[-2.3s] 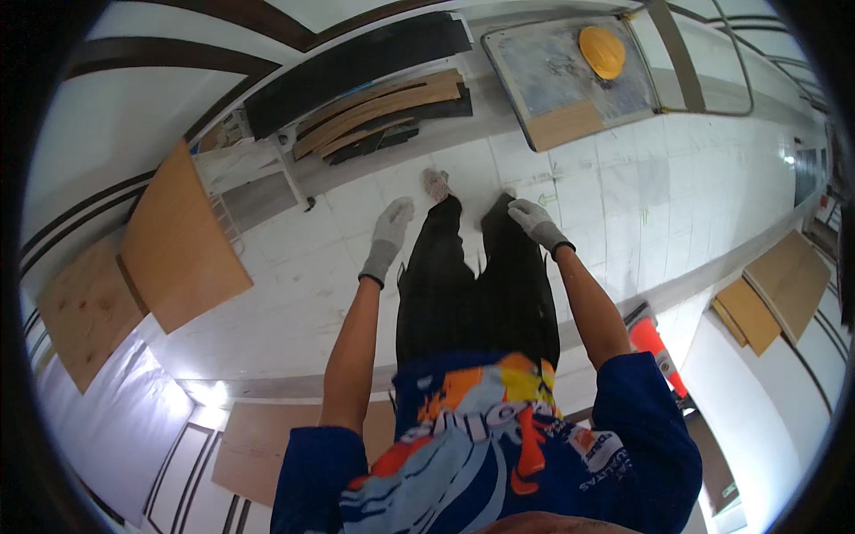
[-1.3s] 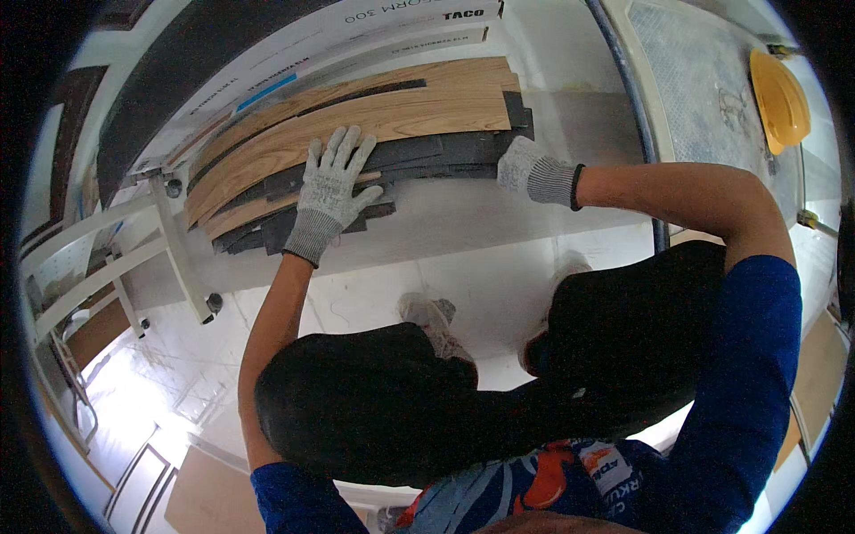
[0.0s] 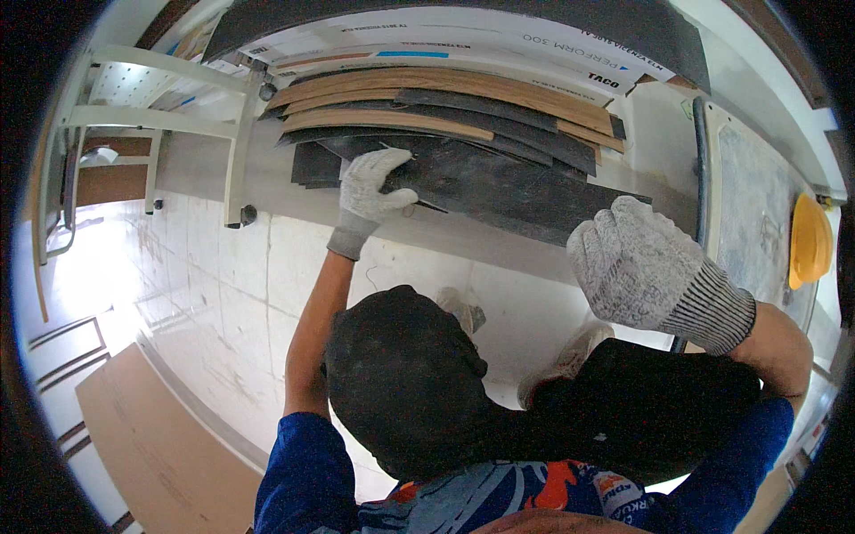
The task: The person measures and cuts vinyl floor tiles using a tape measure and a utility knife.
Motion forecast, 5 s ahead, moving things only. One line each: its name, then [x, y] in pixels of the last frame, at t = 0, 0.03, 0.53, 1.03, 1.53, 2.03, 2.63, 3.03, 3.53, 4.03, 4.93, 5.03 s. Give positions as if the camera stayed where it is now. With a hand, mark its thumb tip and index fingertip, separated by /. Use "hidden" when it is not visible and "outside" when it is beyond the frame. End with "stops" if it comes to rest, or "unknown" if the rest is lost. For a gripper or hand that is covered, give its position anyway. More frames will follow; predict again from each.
straight-grained wood-look vinyl plank: [488, 187] [487, 186] [462, 143] [438, 52] [450, 255] [469, 263] [465, 263] [458, 269] stops
wood-look vinyl plank with dark patch: [434, 83] [434, 83] [434, 83] [434, 83] [434, 83] [434, 83] [441, 76] [422, 76] [438, 96] [429, 250] [476, 269] [474, 269]
left hand: [410, 191]/[406, 155] [404, 189]/[400, 152] [339, 160]/[339, 141] [276, 97]/[269, 86] [416, 216]/[407, 217] [442, 240]/[438, 227] [450, 270]/[448, 260] [442, 273]/[438, 266] [383, 157]/[411, 157] [272, 171]/[315, 162] [332, 264]/[337, 263] [333, 263]/[337, 264]
right hand: [596, 277]/[604, 259] [595, 276]/[604, 256] [714, 238]/[705, 189] unknown

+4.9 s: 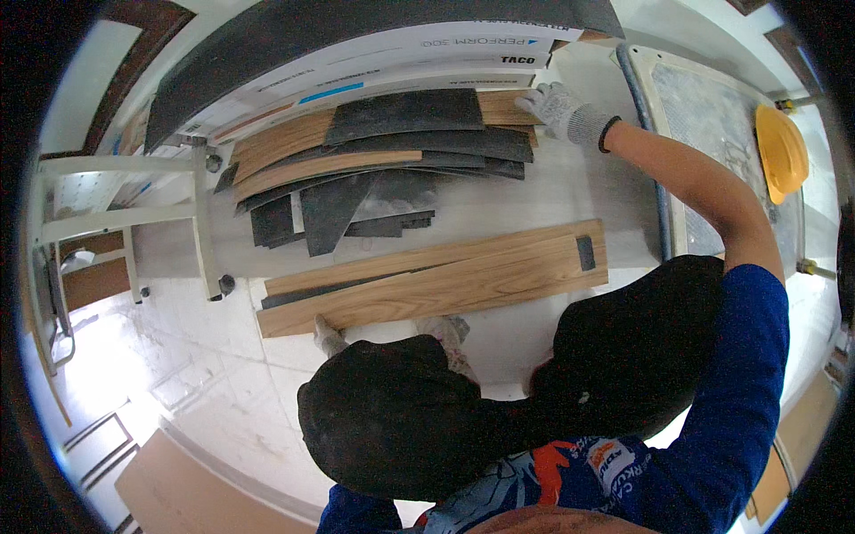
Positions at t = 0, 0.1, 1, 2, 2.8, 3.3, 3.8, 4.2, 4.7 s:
wood-look vinyl plank with dark patch: [441, 284] [439, 285] [409, 310] [409, 310] [409, 310] [409, 310] [409, 310] hidden hidden
wood-look vinyl plank with black backing: [314, 132] [314, 132] [382, 120] [416, 122] [392, 99] [388, 53] [391, 168] [417, 306] [430, 303]
dark-backed vinyl plank: [414, 143] [414, 143] [414, 143] [386, 241] [387, 188] stops
left hand: [315, 310]/[321, 308] [316, 309]/[321, 308] [317, 310]/[328, 314] [241, 197]/[269, 160] [273, 155]/[281, 142] [251, 169]/[276, 159] [223, 259]/[234, 234] [276, 346]/[284, 339] [321, 341]/[329, 337]
right hand: [539, 131]/[524, 105] [543, 128]/[524, 99] [551, 101]/[543, 83] [596, 206]/[524, 168] [590, 64]/[577, 45] [620, 14]/[624, 5] [603, 155]/[569, 136] [561, 278]/[528, 275] [525, 288]/[491, 261]

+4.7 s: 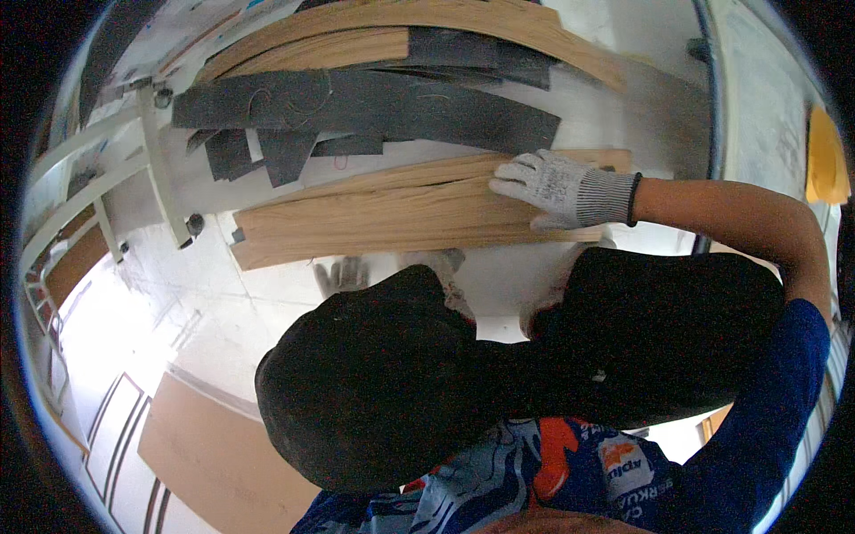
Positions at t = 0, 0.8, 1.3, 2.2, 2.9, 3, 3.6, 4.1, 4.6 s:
straight-grained wood-look vinyl plank: [414, 172] [302, 416] outside hidden hidden hidden hidden hidden hidden
wood-look vinyl plank with black backing: [421, 216] [412, 228] outside [153, 530] [104, 391] [106, 390] [86, 351] [85, 326] [79, 323]
left hand: [301, 271]/[311, 263] [323, 239]/[340, 229] outside unknown
right hand: [536, 219]/[499, 184] [477, 205]/[491, 171] outside [134, 512]/[161, 521] [103, 407]/[109, 410] [101, 398]/[108, 401] [80, 351]/[87, 361] [78, 327]/[86, 330] [73, 323]/[79, 324]

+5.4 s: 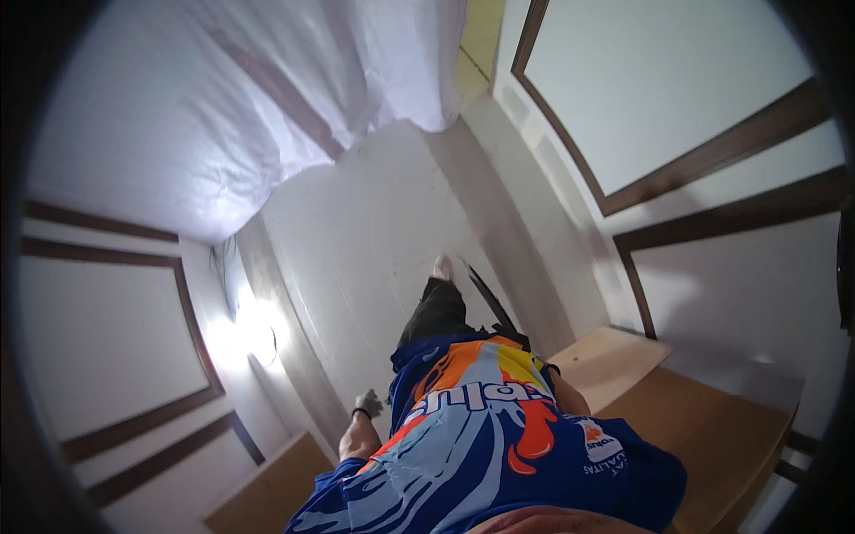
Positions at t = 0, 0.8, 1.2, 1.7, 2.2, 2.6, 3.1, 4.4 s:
wood-look vinyl plank with black backing: [497, 310] [505, 111] [480, 91] [491, 40] [526, 24] [533, 10] [569, 8] [645, 16]
white banner curtain: [240, 107] outside outside outside hidden hidden hidden hidden
left hand: [375, 390]/[378, 390] outside outside outside outside outside outside outside
right hand: [528, 345]/[520, 356] [516, 135]/[520, 135] [500, 101]/[502, 112] [499, 51]/[501, 62] [520, 24]/[520, 36] [529, 13]/[527, 24] [563, 4]/[559, 14] [643, 16]/[636, 14]

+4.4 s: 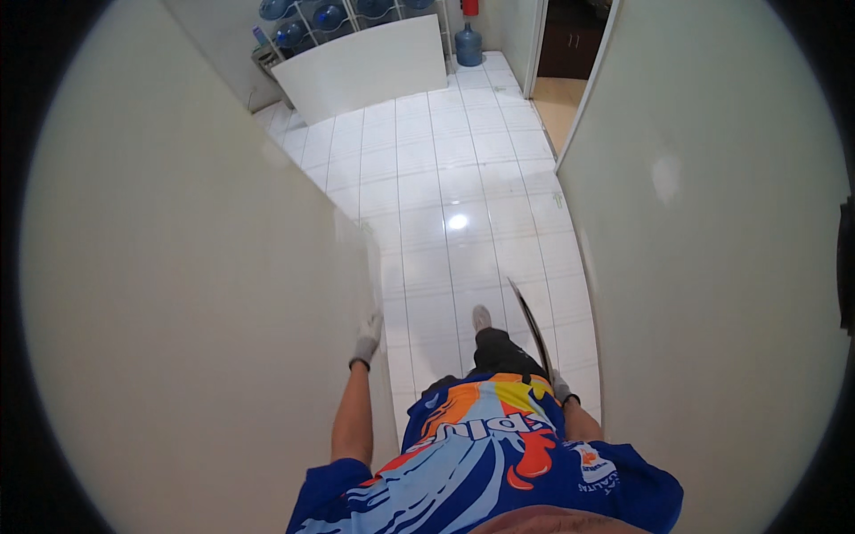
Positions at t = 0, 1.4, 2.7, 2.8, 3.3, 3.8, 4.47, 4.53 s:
wood-look vinyl plank with black backing: [537, 336] [388, 111] [265, 97] [263, 99] [228, 119] [203, 123] [176, 141] [175, 136]
left hand: [379, 318]/[376, 306] [307, 181]/[308, 182] [239, 134]/[240, 140] [237, 134]/[241, 142] [208, 154]/[214, 161] [165, 162]/[168, 165] [169, 168]/[174, 167] [165, 173]/[170, 173]
right hand: [554, 367]/[539, 375] [402, 105]/[406, 120] [275, 89]/[280, 94] [274, 88]/[278, 92] [238, 100]/[244, 103] [209, 116]/[214, 119] [178, 129]/[186, 129] [174, 133]/[182, 132]

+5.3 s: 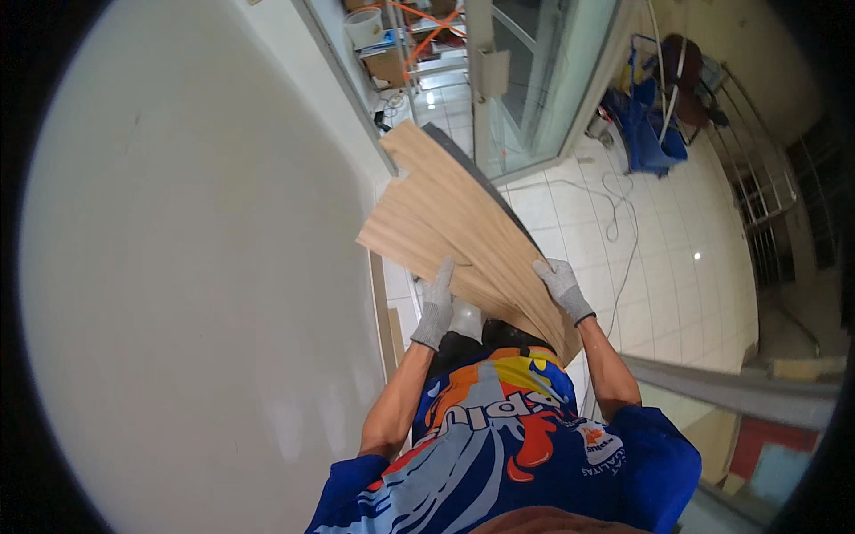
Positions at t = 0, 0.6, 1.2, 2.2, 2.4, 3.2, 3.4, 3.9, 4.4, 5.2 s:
straight-grained wood-look vinyl plank: [434, 263] [374, 208] [379, 175] [375, 174] [382, 177] [343, 116] [340, 77] [298, 25] [278, 6] outside
wood-look vinyl plank with black backing: [481, 240] [407, 164] [400, 138] [405, 139] [412, 145] [458, 145] [468, 149] [462, 156] [472, 155] [453, 162]
left hand: [440, 267]/[448, 257] [396, 195]/[395, 196] [396, 164]/[389, 164] [380, 171]/[379, 180] [388, 169]/[385, 179] [342, 119]/[350, 133] [335, 79]/[334, 90] outside/[266, 6] outside outside
right hand: [534, 267]/[533, 274] [467, 174]/[465, 172] [459, 152]/[462, 157] [452, 147]/[459, 151] [453, 148]/[457, 153] [500, 145]/[507, 163] [510, 149]/[518, 169] [505, 154]/[514, 172] [514, 165]/[511, 167] [500, 158]/[499, 164]

